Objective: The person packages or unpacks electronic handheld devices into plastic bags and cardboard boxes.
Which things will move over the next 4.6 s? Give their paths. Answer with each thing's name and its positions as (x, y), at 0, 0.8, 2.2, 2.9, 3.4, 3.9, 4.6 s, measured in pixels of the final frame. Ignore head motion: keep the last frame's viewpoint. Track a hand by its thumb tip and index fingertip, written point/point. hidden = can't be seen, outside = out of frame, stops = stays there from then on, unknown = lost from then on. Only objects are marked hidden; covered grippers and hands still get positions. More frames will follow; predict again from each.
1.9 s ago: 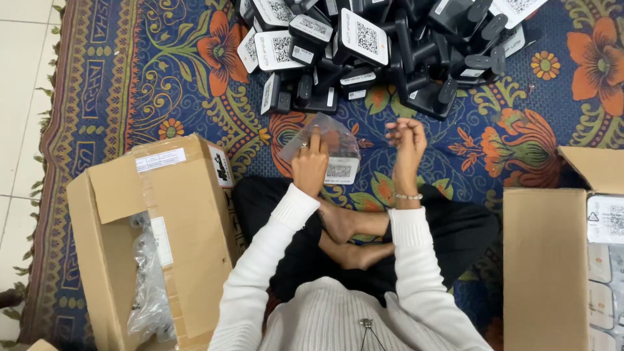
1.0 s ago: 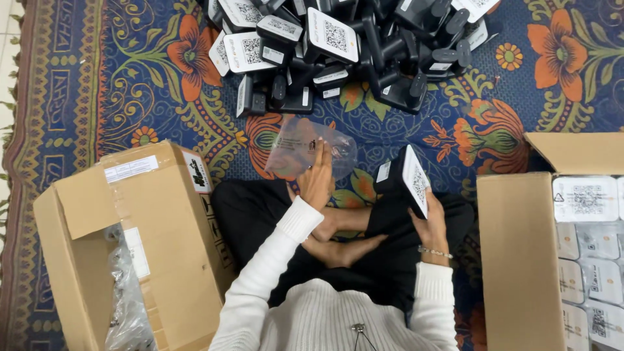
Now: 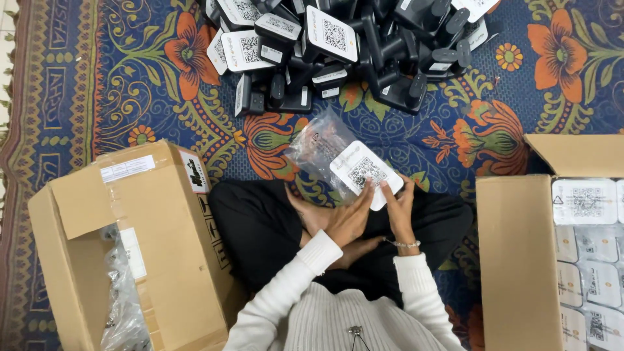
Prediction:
black device with white QR face: (366, 174) (347, 175) (348, 157) (350, 172) (351, 166) (354, 190) (331, 188)
clear plastic bag: (327, 151) (352, 185) (349, 152) (351, 167) (350, 163) (353, 189) (330, 189)
left hand: (364, 211)/(368, 177) (374, 227)/(385, 204) (309, 154)/(307, 155) (334, 155)/(328, 151) (331, 157)/(340, 132) (342, 204)/(341, 175) (322, 187)/(320, 170)
right hand: (382, 184)/(393, 174) (353, 203)/(351, 187) (387, 148)/(391, 144) (372, 155)/(379, 148) (375, 155)/(360, 141) (351, 167)/(380, 142) (331, 191)/(336, 178)

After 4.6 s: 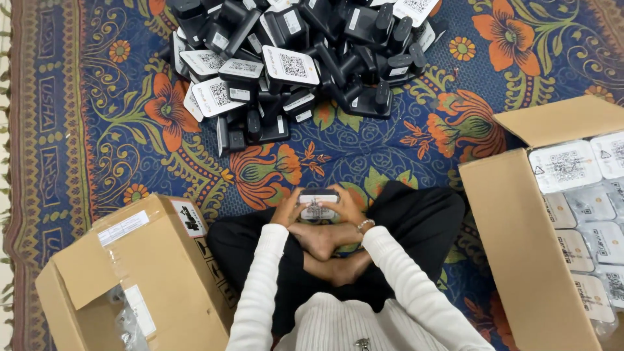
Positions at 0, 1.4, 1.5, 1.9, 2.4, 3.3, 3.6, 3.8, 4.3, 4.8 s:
black device with white QR face: (318, 204) outside outside outside (620, 219) outside outside outside hidden hidden
clear plastic bag: (318, 205) outside outside outside (618, 220) outside outside outside hidden hidden
left hand: (309, 204)/(305, 188) (445, 257)/(460, 240) (439, 262)/(455, 248) (435, 263)/(446, 250) (438, 265)/(448, 253) (436, 266)/(446, 254) (419, 264)/(432, 244) (378, 248)/(385, 224) (301, 227)/(298, 215) (307, 217)/(294, 200)
right hand: (318, 206)/(321, 193) outside outside outside outside/(623, 229) (617, 193)/outside (614, 180)/outside (565, 133)/(575, 126) (326, 110)/(326, 103) (309, 67)/(304, 74)

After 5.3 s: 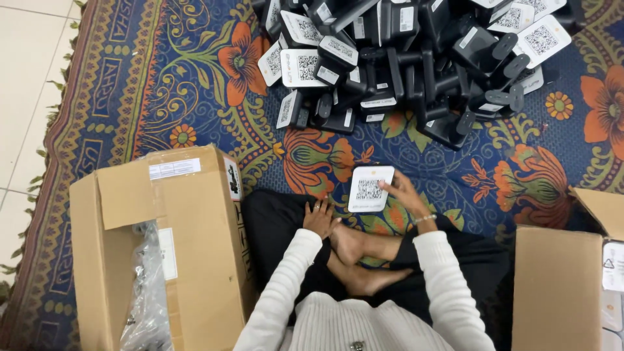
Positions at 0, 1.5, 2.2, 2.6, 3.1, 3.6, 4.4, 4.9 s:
clear plastic bag: hidden (95, 279) (271, 161) (337, 201) (361, 212) (389, 219) (401, 222) (384, 229)
left hand: (340, 217)/(332, 201) (35, 327)/(53, 314) (254, 212)/(259, 213) (299, 185)/(312, 191) (329, 186)/(339, 201) (359, 205)/(366, 205) (360, 206)/(358, 203) (348, 186)/(340, 175)
right hand: (379, 184)/(378, 173) (262, 253)/(257, 249) (278, 168)/(301, 131) (382, 198)/(383, 184) (394, 200)/(394, 190) (445, 177)/(441, 177) (447, 180)/(447, 180) (429, 190)/(430, 190)

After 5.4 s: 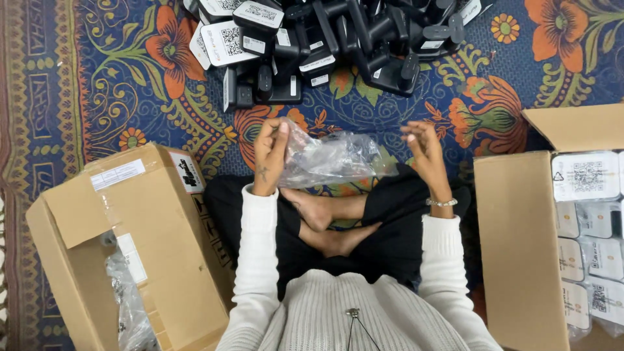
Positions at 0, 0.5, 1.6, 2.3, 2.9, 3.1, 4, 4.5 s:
clear plastic bag: (333, 159) (323, 157) (322, 145) (324, 148) (324, 163) (328, 164) (249, 125) (265, 139)
left hand: (286, 127)/(291, 128) (270, 135)/(276, 135) (270, 154)/(260, 144) (266, 184)/(263, 183) (280, 204)/(278, 180) (275, 204)/(271, 179) (298, 162)/(278, 134) (283, 148)/(279, 146)
right hand: (406, 135)/(409, 121) (360, 137)/(364, 124) (370, 150)/(371, 148) (389, 167)/(392, 162) (360, 156)/(359, 154) (373, 146)/(374, 153) (298, 123)/(288, 122) (291, 128)/(287, 127)

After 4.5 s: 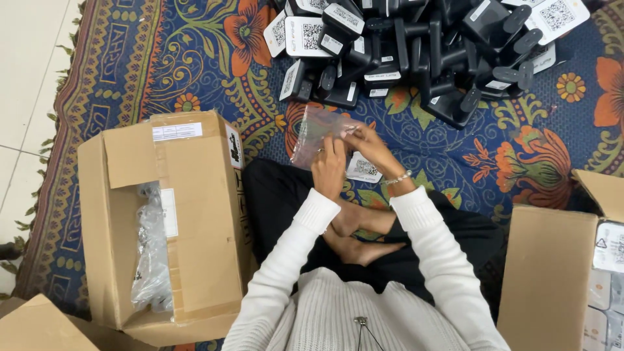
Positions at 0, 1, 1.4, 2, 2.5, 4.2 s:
black device with white QR face: (365, 168) (450, 173) (387, 168) (385, 168) (358, 168) (369, 157)
clear plastic bag: (322, 136) (332, 142) (335, 146) (345, 142) (354, 164) (376, 157)
left hand: (337, 148)/(335, 146) (343, 166)/(347, 137) (349, 177)/(356, 146) (368, 196)/(374, 164) (379, 213)/(393, 186) (331, 163)/(334, 153)
right hand: (349, 131)/(344, 130) (451, 182)/(440, 177) (409, 165)/(397, 161) (403, 173)/(419, 167) (383, 183)/(383, 172) (415, 164)/(415, 161)

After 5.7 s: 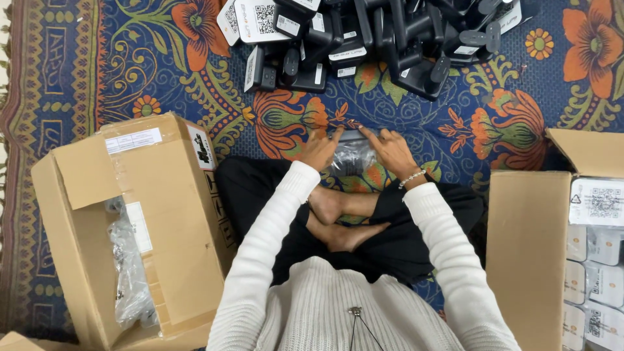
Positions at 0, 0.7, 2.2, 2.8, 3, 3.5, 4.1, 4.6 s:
black device with white QR face: (351, 157) (340, 159) (620, 298) (595, 259) (595, 255) (601, 257) (612, 247) hidden
clear plastic bag: (351, 155) (340, 157) (617, 295) (594, 260) (594, 256) (600, 258) (612, 248) hidden
left hand: (326, 150)/(340, 125) (338, 181)/(338, 157) (434, 258)/(453, 238) (428, 261)/(449, 243) (428, 261)/(449, 244) (424, 262)/(446, 246) (389, 253)/(399, 233) (220, 233)/(213, 220)
right hand: (372, 146)/(361, 126) (347, 166)/(345, 133) outside outside (621, 264)/outside (594, 237)/(623, 252) (587, 215)/(610, 208) (300, 186)/(298, 172)

